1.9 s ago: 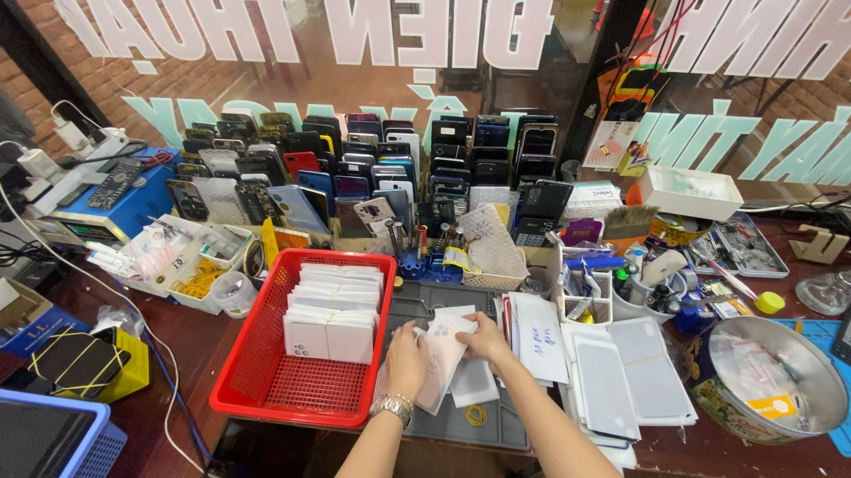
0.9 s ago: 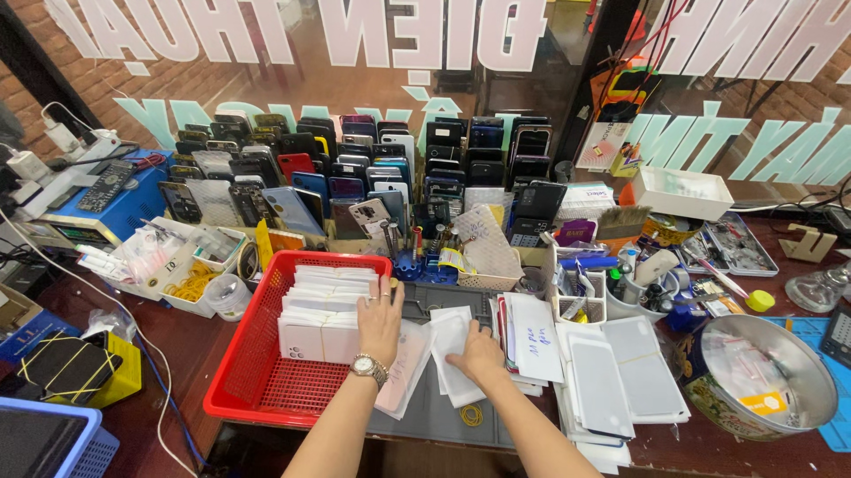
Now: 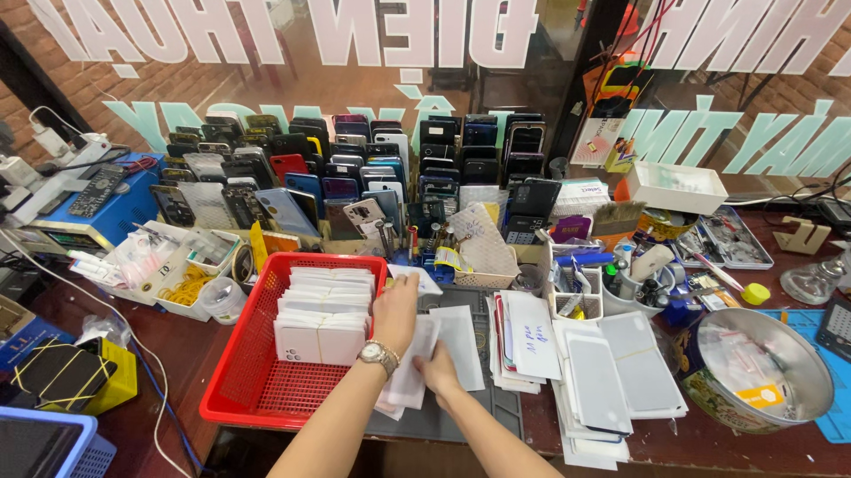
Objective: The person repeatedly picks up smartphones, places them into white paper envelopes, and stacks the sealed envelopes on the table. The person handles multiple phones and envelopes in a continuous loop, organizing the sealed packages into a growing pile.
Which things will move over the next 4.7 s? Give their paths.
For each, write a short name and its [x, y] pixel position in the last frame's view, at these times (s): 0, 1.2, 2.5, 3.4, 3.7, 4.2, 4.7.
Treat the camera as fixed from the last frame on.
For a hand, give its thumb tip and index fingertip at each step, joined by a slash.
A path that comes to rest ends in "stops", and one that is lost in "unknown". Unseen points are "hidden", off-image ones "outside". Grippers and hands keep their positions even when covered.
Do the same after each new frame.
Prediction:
gray iPhone back panel: [457, 343] [451, 319] [475, 290] [464, 319] [441, 295] [485, 263] [445, 304]
white paper sleeve with blue writing: [415, 279] [404, 285] [435, 310] [426, 313] [398, 302] [422, 312] [393, 285]
left hand: [408, 295]/[412, 286] [392, 291]/[385, 281] [415, 325]/[422, 316] [433, 304]/[435, 297] [407, 297]/[404, 288] [417, 298]/[421, 297] [384, 286]/[384, 274]
right hand: [415, 359]/[424, 347] [460, 320]/[469, 316] [482, 278]/[477, 280] [468, 313]/[462, 306] [471, 315]/[463, 307] [507, 275]/[513, 264] [469, 291]/[463, 279]

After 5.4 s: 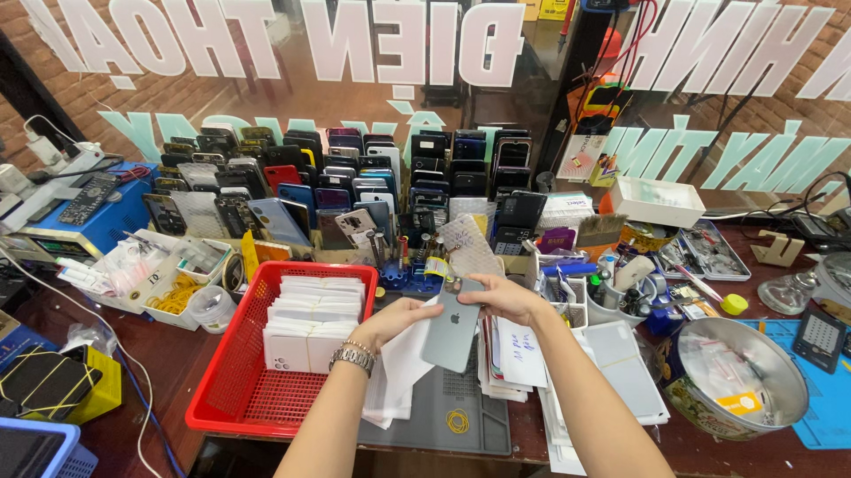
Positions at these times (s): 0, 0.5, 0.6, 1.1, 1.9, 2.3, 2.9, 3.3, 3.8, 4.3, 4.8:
stack of phone backs in white sleeves: [388, 394] [388, 394] [388, 394] [388, 394] [388, 394] [388, 394] [390, 368] [401, 361] [407, 337] [404, 333] [429, 325]
gray iPhone back panel: [452, 325] [476, 257] [475, 258] [472, 268] [420, 336] [408, 362] hidden hidden hidden hidden hidden
white paper sleeve with blue writing: [410, 348] [424, 331] [424, 333] [421, 335] [420, 335] [408, 362] [404, 367] [410, 358] hidden hidden hidden
left hand: [436, 310]/[440, 323] [427, 307]/[428, 307] [429, 309]/[430, 309] [422, 309]/[426, 309] [402, 300]/[412, 301] [399, 360]/[374, 345] [403, 372]/[373, 365] [408, 362]/[398, 356] [408, 357]/[400, 322] [405, 311]/[413, 318] [387, 296]/[405, 297]
right hand: [463, 297]/[453, 286] [502, 254]/[505, 245] [500, 254]/[504, 244] [497, 261]/[497, 252] [437, 328]/[436, 314] [421, 356]/[424, 350] [414, 374]/[425, 355] [418, 365]/[427, 345] [425, 356]/[429, 327] [407, 355]/[409, 338] [411, 344]/[421, 327]

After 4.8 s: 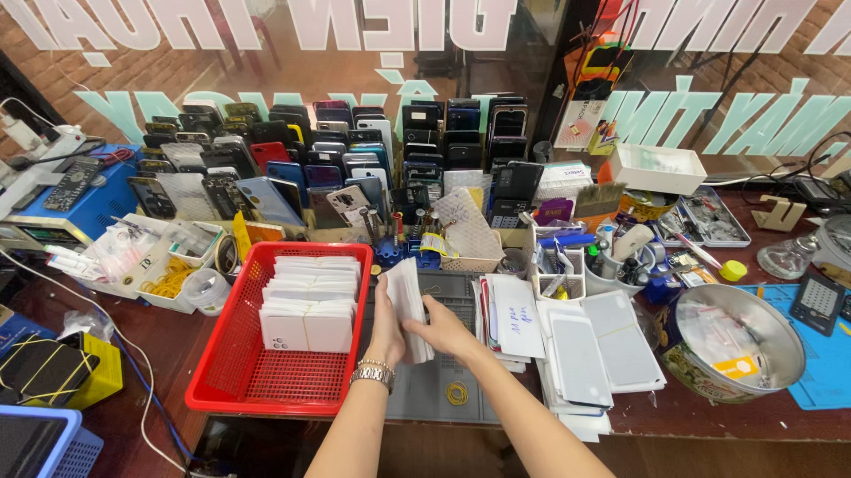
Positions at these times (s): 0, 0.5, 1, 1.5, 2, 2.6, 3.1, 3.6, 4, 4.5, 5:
stack of phone backs in white sleeves: [408, 309] [407, 303] [404, 308] [407, 318] [422, 320] [440, 343] [419, 312] [352, 291] [308, 322] [297, 342] [293, 343]
thin yellow rubber band: [460, 330] [460, 330] [455, 349] [450, 330] [446, 312] [445, 288] [427, 294] [355, 292] hidden hidden hidden
left hand: [384, 278]/[402, 279] [407, 298]/[417, 296] [403, 303]/[411, 300] [406, 312]/[418, 315] [419, 315]/[433, 317] [445, 345]/[447, 325] [420, 309]/[418, 298] [331, 300]/[330, 290] [296, 320]/[298, 317] [288, 328]/[268, 352] [305, 316]/[265, 323]
right hand: [410, 325]/[419, 309] [446, 289]/[441, 279] [460, 377]/[458, 366] [456, 343]/[456, 337] [447, 318]/[445, 317] [453, 264]/[442, 283] [441, 289]/[438, 292] [363, 303]/[361, 292] [323, 325]/[314, 311] [313, 338]/[303, 328] [322, 330]/[315, 316]

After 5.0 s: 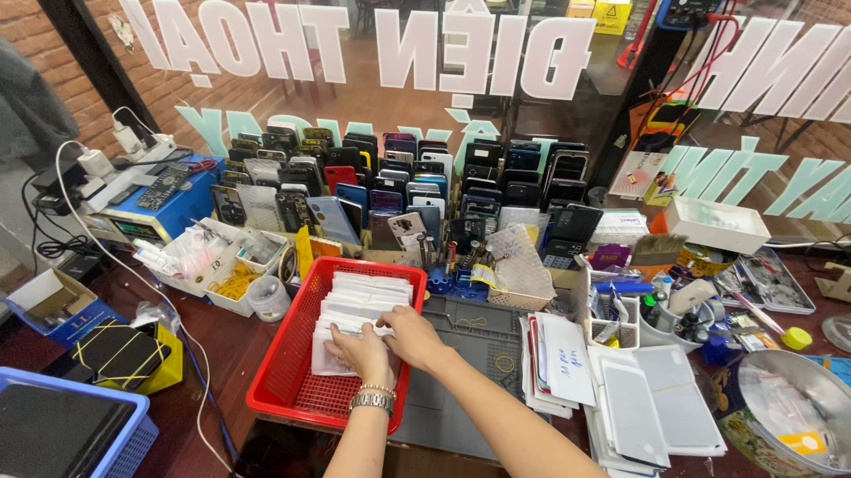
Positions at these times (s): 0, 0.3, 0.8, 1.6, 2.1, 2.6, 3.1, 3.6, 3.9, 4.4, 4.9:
stack of phone backs in white sleeves: [348, 349] [371, 349] [371, 349] [371, 349] [371, 349] [371, 349] [371, 349] [371, 349] [371, 349] [371, 349] [372, 360]
white envelope labeled 11 pro: [565, 357] [565, 357] [565, 357] [586, 356] [585, 348] [575, 352] [576, 351] [580, 345] stops
pile of loose phone backs and sleeves: [541, 368] [541, 368] [541, 368] [591, 364] [598, 353] [615, 364] [626, 368] stops
left hand: [369, 324]/[330, 326] [423, 305]/[422, 292] [552, 325]/[549, 315] [575, 351]/[551, 343] [593, 357]/[569, 353] [570, 362]/[551, 332] [560, 353]/[555, 348] [561, 346]/[559, 342] [557, 344]/[552, 339] [426, 306]/[424, 307] [390, 358]/[394, 346]
right hand: [388, 340]/[382, 326] [431, 315]/[429, 305] [581, 321]/[576, 314] [610, 355]/[608, 346] [605, 354]/[601, 344] [591, 370]/[611, 342] [592, 363]/[604, 348] [603, 347]/[603, 350] [604, 353]/[612, 337] [540, 342]/[541, 326] [487, 338]/[487, 325]

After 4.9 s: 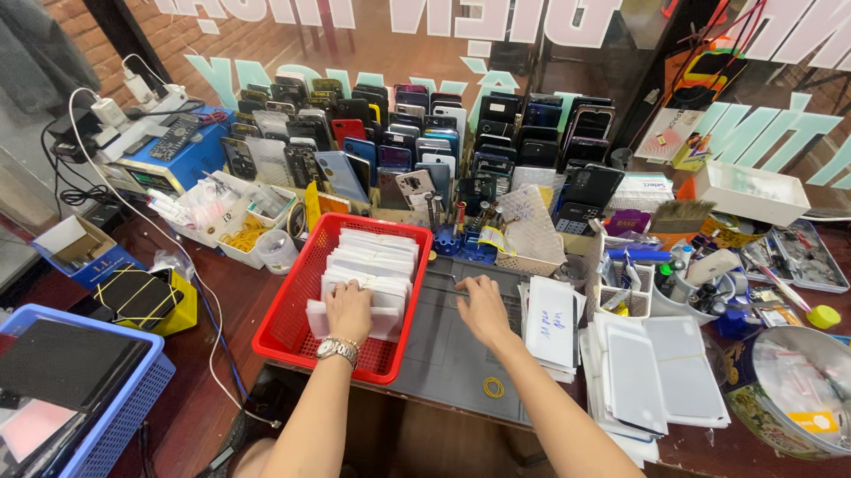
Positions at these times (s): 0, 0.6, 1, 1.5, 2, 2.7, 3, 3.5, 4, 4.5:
stack of phone backs in white sleeves: [352, 319] [448, 289] [482, 334] [474, 343] [481, 347] [459, 329] [454, 320] [460, 325] stops
white envelope labeled 11 pro: [551, 320] [551, 320] [551, 320] [551, 320] [516, 294] [500, 295] [501, 317] [529, 342] stops
thin yellow rubber band: hidden [453, 281] [490, 310] [493, 309] hidden hidden hidden hidden hidden hidden
left hand: [363, 316]/[367, 305] [450, 256]/[457, 263] [490, 293]/[506, 306] [492, 300]/[505, 325] [510, 337]/[512, 344] [467, 308]/[479, 317] [444, 280]/[470, 297] [461, 298]/[470, 305] [452, 297]/[471, 305] [468, 302]/[444, 293]
right hand: [459, 301]/[461, 289] [469, 277]/[472, 262] [487, 317]/[493, 314] [490, 322]/[491, 326] [545, 281]/[537, 290] [498, 323]/[507, 315] [501, 334]/[505, 316] [470, 321]/[474, 317] [484, 313]/[486, 318] [471, 319]/[469, 322]

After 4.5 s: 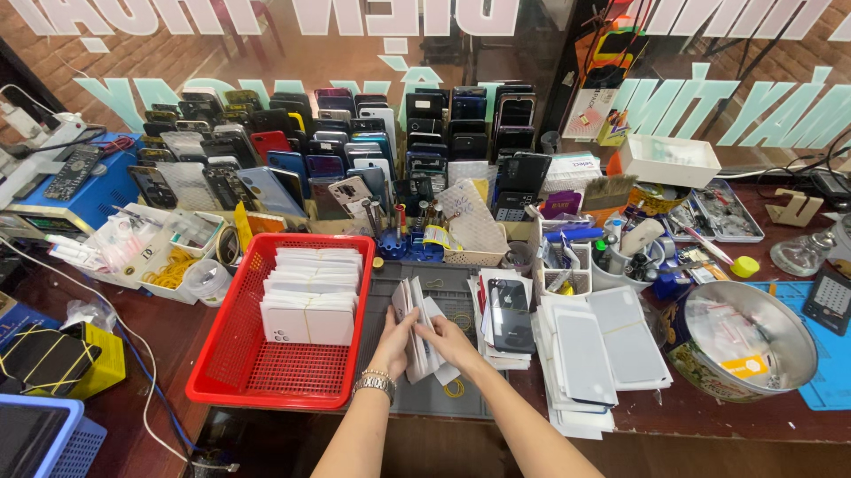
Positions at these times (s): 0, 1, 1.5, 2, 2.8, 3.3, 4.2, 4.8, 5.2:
stack of phone backs in white sleeves: [418, 331] [414, 325] [413, 320] [402, 315] [403, 301] [426, 314] [420, 318] [401, 312] [410, 305]
small batch of sleeved phone backs: hidden hidden hidden [447, 295] [451, 289] [439, 307] [434, 311] [443, 316] [443, 345]
left hand: [416, 310]/[393, 303] [416, 313]/[401, 303] [408, 300]/[412, 306] [396, 300]/[403, 300] [399, 286]/[408, 287] [413, 298]/[419, 293] [409, 298]/[416, 302] [394, 285]/[411, 300] [396, 277]/[416, 291]
right hand: [422, 326]/[422, 329] [424, 323]/[422, 322] [417, 309]/[429, 311] [457, 297]/[451, 298] [463, 291]/[456, 293] [444, 307]/[448, 302] [437, 304]/[434, 308] [460, 318]/[461, 309] [447, 301]/[453, 287]

